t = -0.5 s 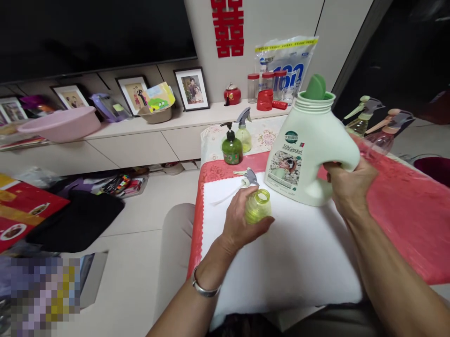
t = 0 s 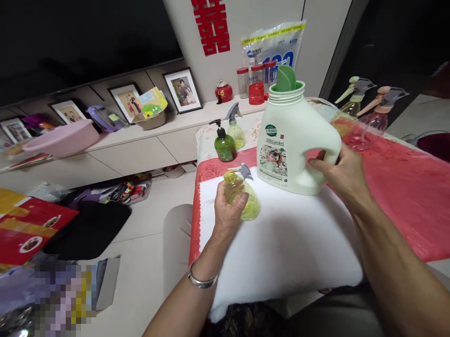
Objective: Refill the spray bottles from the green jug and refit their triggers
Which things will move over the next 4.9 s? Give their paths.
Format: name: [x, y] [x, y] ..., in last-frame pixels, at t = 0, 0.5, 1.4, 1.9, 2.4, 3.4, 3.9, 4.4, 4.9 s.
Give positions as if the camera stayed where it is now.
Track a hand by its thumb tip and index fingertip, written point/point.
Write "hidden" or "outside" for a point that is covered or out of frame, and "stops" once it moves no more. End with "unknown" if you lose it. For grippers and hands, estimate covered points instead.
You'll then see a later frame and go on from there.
yellow translucent spray bottle: [243, 199] [251, 206] [240, 206] [240, 206] [240, 206] [240, 206] [240, 206] [245, 205] [251, 201]
grey and pale green spray trigger: [245, 171] [245, 171] [245, 171] [238, 166] [226, 135] [296, 169] [371, 124] [343, 135] [286, 161]
left hand: [247, 192]/[237, 181] [240, 189]/[249, 185] [230, 191]/[231, 189] [220, 185]/[224, 185] [218, 178]/[219, 182] [276, 220]/[276, 226] [235, 195]/[234, 180] [254, 196]/[254, 181] [263, 192]/[262, 178]
right hand: [312, 160]/[316, 155] [356, 155]/[356, 130] unknown

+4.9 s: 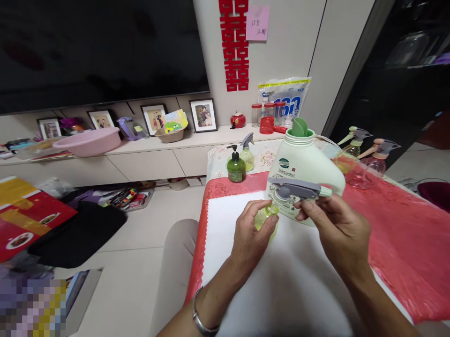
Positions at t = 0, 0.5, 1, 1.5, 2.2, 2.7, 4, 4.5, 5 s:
grey and pale green spray trigger: [295, 190] [281, 195] [280, 197] [278, 199] [273, 201] [271, 202] [271, 204] [272, 204] [276, 203]
left hand: [274, 216]/[273, 203] [270, 213]/[264, 196] [270, 213]/[266, 199] [270, 215]/[267, 199] [269, 214]/[264, 205] [266, 213]/[261, 206] [262, 212]/[263, 205] [263, 216]/[263, 202] [268, 217]/[266, 201]
right hand: [304, 202]/[304, 204] [290, 205]/[291, 208] [289, 208]/[291, 216] [288, 209]/[292, 220] [285, 212]/[292, 226] [278, 210]/[273, 215] [267, 217]/[263, 211] [274, 216]/[263, 209] [270, 215]/[268, 209]

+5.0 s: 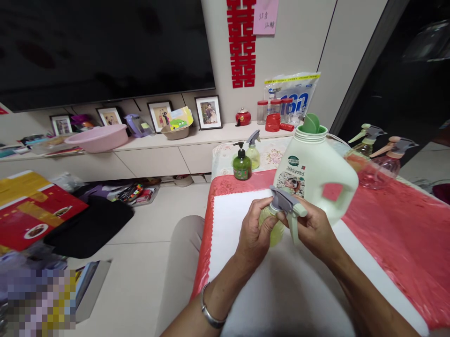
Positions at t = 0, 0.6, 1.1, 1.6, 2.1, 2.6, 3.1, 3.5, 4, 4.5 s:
grey and pale green spray trigger: [284, 201] [285, 202] [277, 203] [271, 202] [272, 200] [275, 200] [276, 199] [280, 201] [283, 203] [283, 203]
left hand: [276, 215]/[274, 199] [278, 219]/[278, 200] [275, 221]/[274, 203] [271, 221]/[269, 204] [273, 221]/[268, 205] [275, 221]/[273, 203] [277, 221]/[276, 201] [277, 223]/[271, 201] [280, 225]/[277, 206] [280, 225]/[276, 205]

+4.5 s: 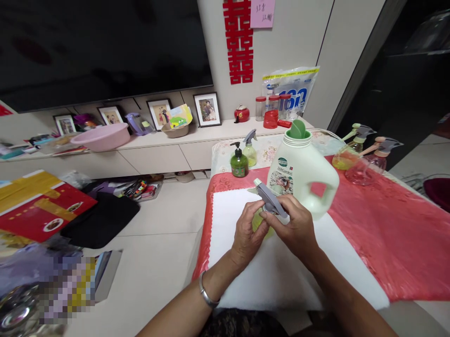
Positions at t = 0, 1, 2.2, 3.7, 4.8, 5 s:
grey and pale green spray trigger: [271, 200] [267, 199] [266, 195] [266, 202] [260, 200] [259, 200]
left hand: [269, 219]/[265, 202] [267, 218]/[265, 197] [264, 217]/[262, 199] [264, 219]/[258, 195] [265, 219]/[259, 200] [265, 218]/[259, 199]
right hand: [266, 209]/[270, 207] [269, 210]/[269, 205] [263, 211]/[258, 203] stops

